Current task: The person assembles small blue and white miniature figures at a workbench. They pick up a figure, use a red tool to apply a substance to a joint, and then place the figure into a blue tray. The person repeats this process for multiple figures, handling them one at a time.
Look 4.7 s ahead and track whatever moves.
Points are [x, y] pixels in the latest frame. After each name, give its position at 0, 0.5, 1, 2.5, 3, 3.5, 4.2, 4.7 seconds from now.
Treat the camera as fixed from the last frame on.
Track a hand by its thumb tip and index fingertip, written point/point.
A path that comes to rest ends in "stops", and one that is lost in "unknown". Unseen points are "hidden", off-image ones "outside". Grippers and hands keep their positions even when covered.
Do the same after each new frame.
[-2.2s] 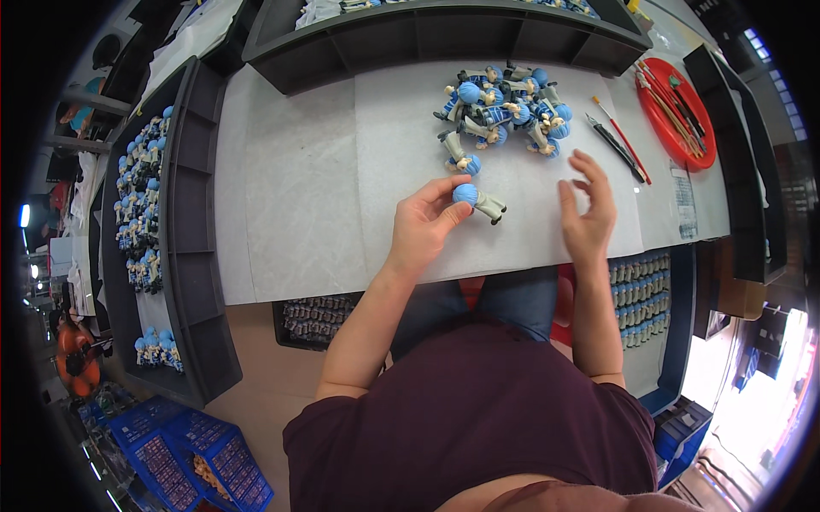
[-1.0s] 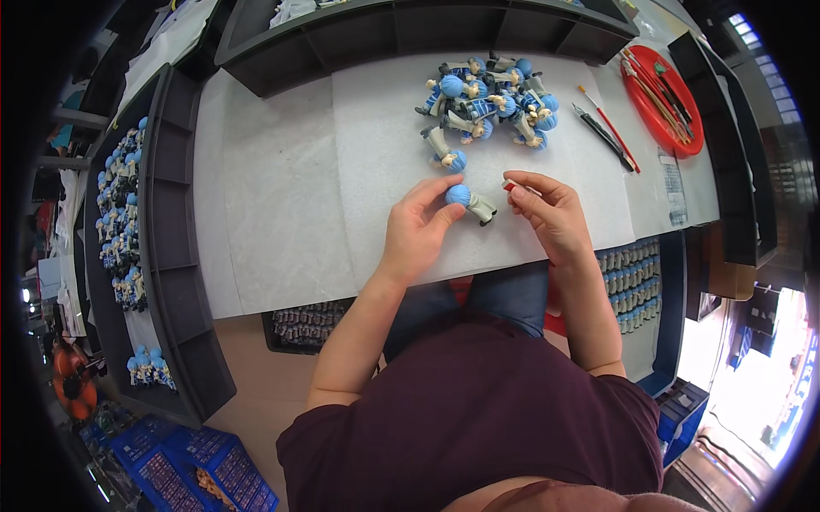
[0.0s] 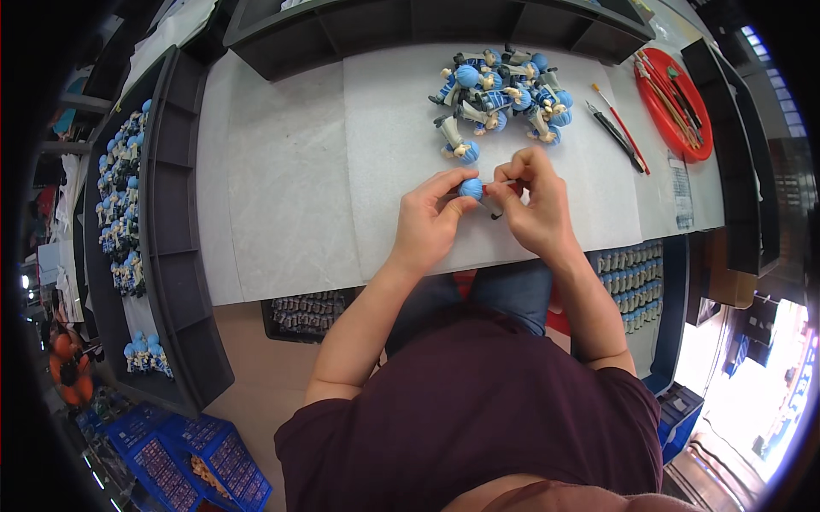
blue-haired miniature figure: [479, 195] [495, 187] [469, 184] [471, 194] [465, 185] [468, 192] stops
small red and white eraser block: [487, 189] [513, 199] [523, 208] [545, 190] [541, 175] stops
left hand: [471, 201]/[473, 171] [475, 201]/[486, 175] [463, 189]/[460, 154] [462, 201]/[465, 156] [452, 188]/[456, 154] [454, 185]/[460, 154] [460, 192]/[467, 166] [465, 194]/[468, 169]
right hand: [494, 178]/[510, 167] [518, 200]/[533, 186] [521, 211]/[541, 206] [551, 191]/[562, 186] [546, 177]/[556, 172] unknown

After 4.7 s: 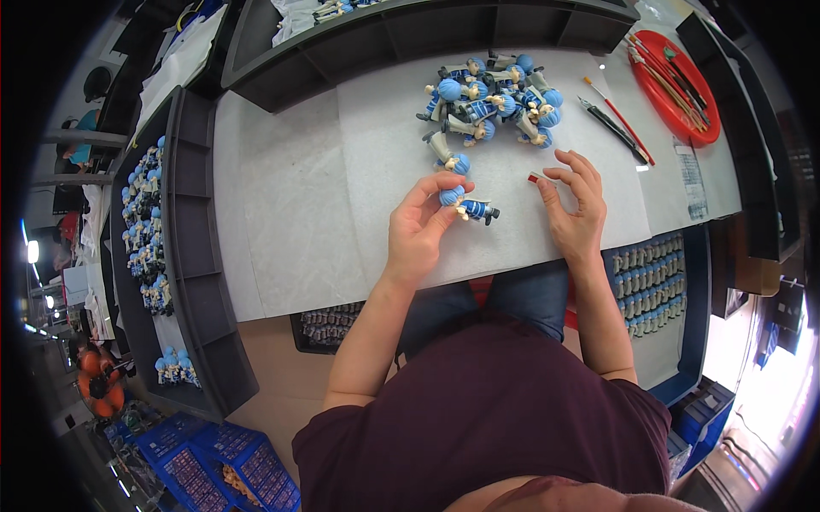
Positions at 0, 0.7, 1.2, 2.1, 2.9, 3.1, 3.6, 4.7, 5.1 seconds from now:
blue-haired miniature figure: [468, 205] [464, 217] [649, 327] hidden hidden hidden hidden hidden hidden
blue-haired miniature figure: [447, 154] [447, 154] [447, 154] [447, 154] [444, 196] [447, 201] [426, 199] [449, 191] [454, 192]
left hand: [460, 207]/[460, 182] [469, 234]/[453, 203] [444, 215]/[435, 191] [432, 194]/[436, 178] [422, 184]/[431, 166] [425, 186]/[433, 172] [397, 191]/[405, 172] [427, 196]/[421, 168] [433, 196]/[430, 167]
right hand: [544, 182]/[551, 171] [494, 232]/[502, 211] [659, 339]/[665, 338] [663, 316]/[667, 308] [462, 216]/[457, 191] [465, 221]/[460, 196] [446, 220]/[446, 190] [465, 216]/[470, 181] [468, 217]/[475, 179]

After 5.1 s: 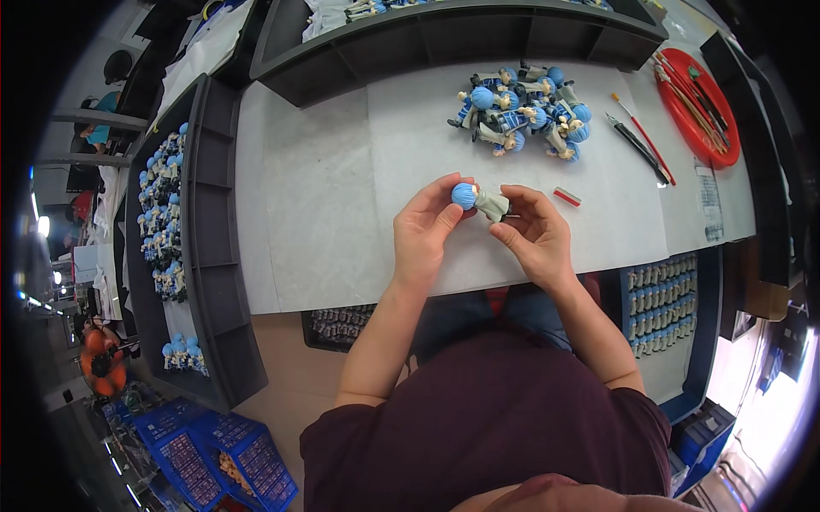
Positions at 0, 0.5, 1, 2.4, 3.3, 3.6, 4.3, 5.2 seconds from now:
blue-haired miniature figure: [480, 201] [482, 201] [477, 206] [482, 211] [473, 238] [592, 283] [617, 366] hidden
left hand: [460, 203]/[458, 174] [461, 207]/[461, 176] [463, 211]/[454, 172] [479, 225]/[459, 169] [448, 213]/[461, 209] [595, 286]/[590, 259] [600, 271]/[614, 260] [537, 244]/[549, 225]
right hand: [492, 227]/[501, 189] [496, 224]/[506, 189] [493, 227]/[509, 184] [501, 225]/[512, 186] [506, 251]/[508, 232] [608, 300]/[630, 287] [613, 368]/[622, 360] [655, 278]/[672, 265]

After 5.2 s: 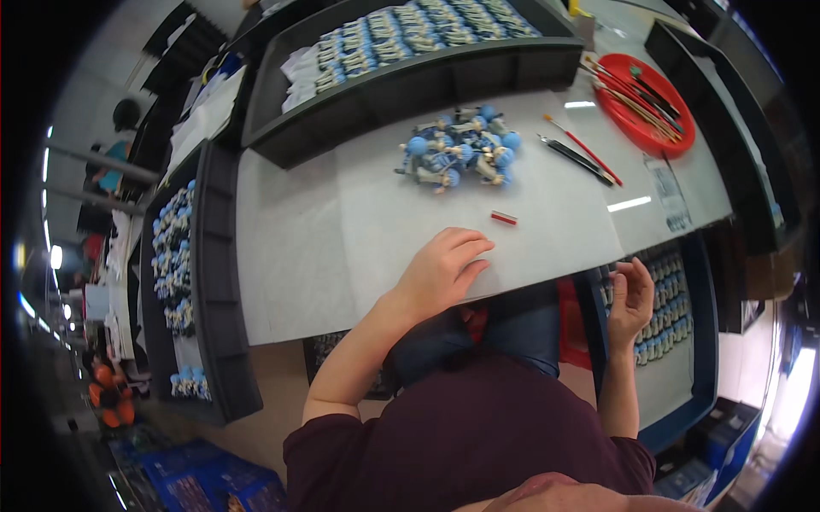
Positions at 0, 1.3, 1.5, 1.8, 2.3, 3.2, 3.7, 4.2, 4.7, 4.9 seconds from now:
left hand: [479, 263]/[486, 243] [422, 220]/[428, 201] [420, 218]/[425, 206] [415, 219]/[420, 202] [416, 219]/[428, 204] [418, 217]/[429, 203] [418, 219]/[424, 209] [426, 227]/[426, 203] [425, 224]/[431, 211] [422, 225]/[428, 213]
right hand: [619, 277]/[633, 260] [452, 239]/[451, 217] [451, 243]/[449, 224] [439, 257]/[446, 219] [441, 258]/[449, 220] [446, 259]/[455, 220] [448, 249]/[457, 215] [454, 244]/[465, 211] [464, 230]/[464, 213] [472, 227]/[470, 212]

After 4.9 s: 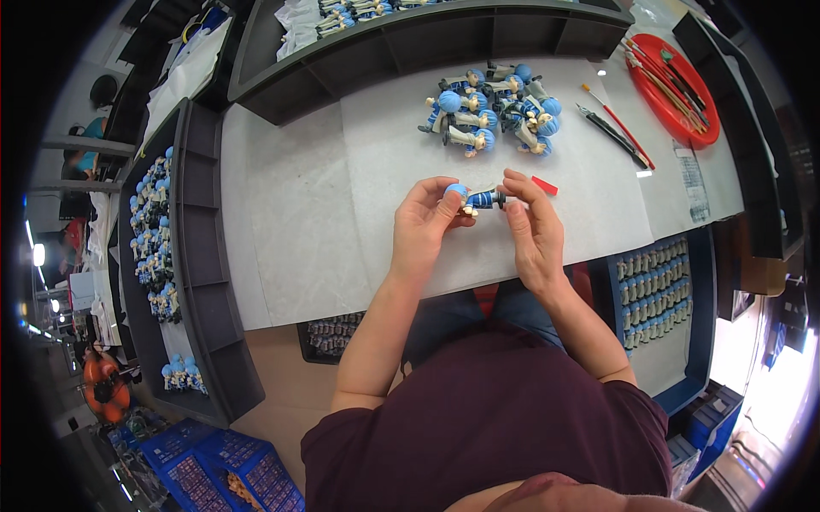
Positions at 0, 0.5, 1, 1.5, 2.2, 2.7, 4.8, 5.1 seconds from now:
blue-haired miniature figure: [474, 198] [485, 202] [487, 201] [490, 204] [492, 206] [492, 207] hidden hidden
black utility knife: [614, 134] [607, 127] [584, 149] [560, 215] [558, 211] [557, 213] stops
left hand: [453, 192]/[457, 177] [474, 210]/[476, 193] [477, 208]/[479, 188] [482, 213]/[481, 190] stops
right hand: [515, 200]/[510, 181] [605, 133]/[612, 128] [590, 160]/[584, 141] [513, 214]/[534, 213] stops

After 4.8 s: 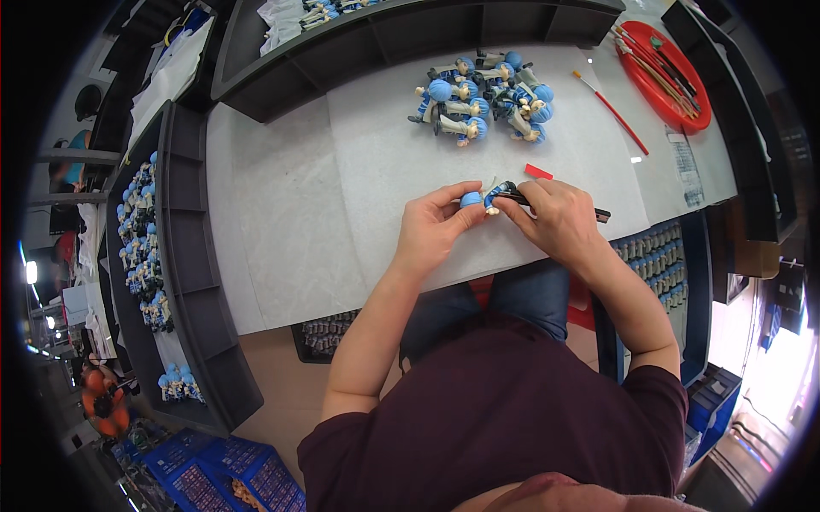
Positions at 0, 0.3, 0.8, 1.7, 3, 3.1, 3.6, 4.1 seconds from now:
blue-haired miniature figure: hidden hidden [488, 198] [490, 199] [488, 204] [491, 207] [604, 218] [629, 348]
black utility knife: [550, 205] [550, 206] [551, 206] [552, 207] [604, 158] stops
right hand: [501, 204]/[528, 201] [502, 202]/[529, 201] [503, 204]/[529, 201] [503, 204]/[530, 202] [527, 204]/[525, 181] [513, 215]/[509, 192] [610, 234]/[615, 217] [629, 350]/[633, 349]

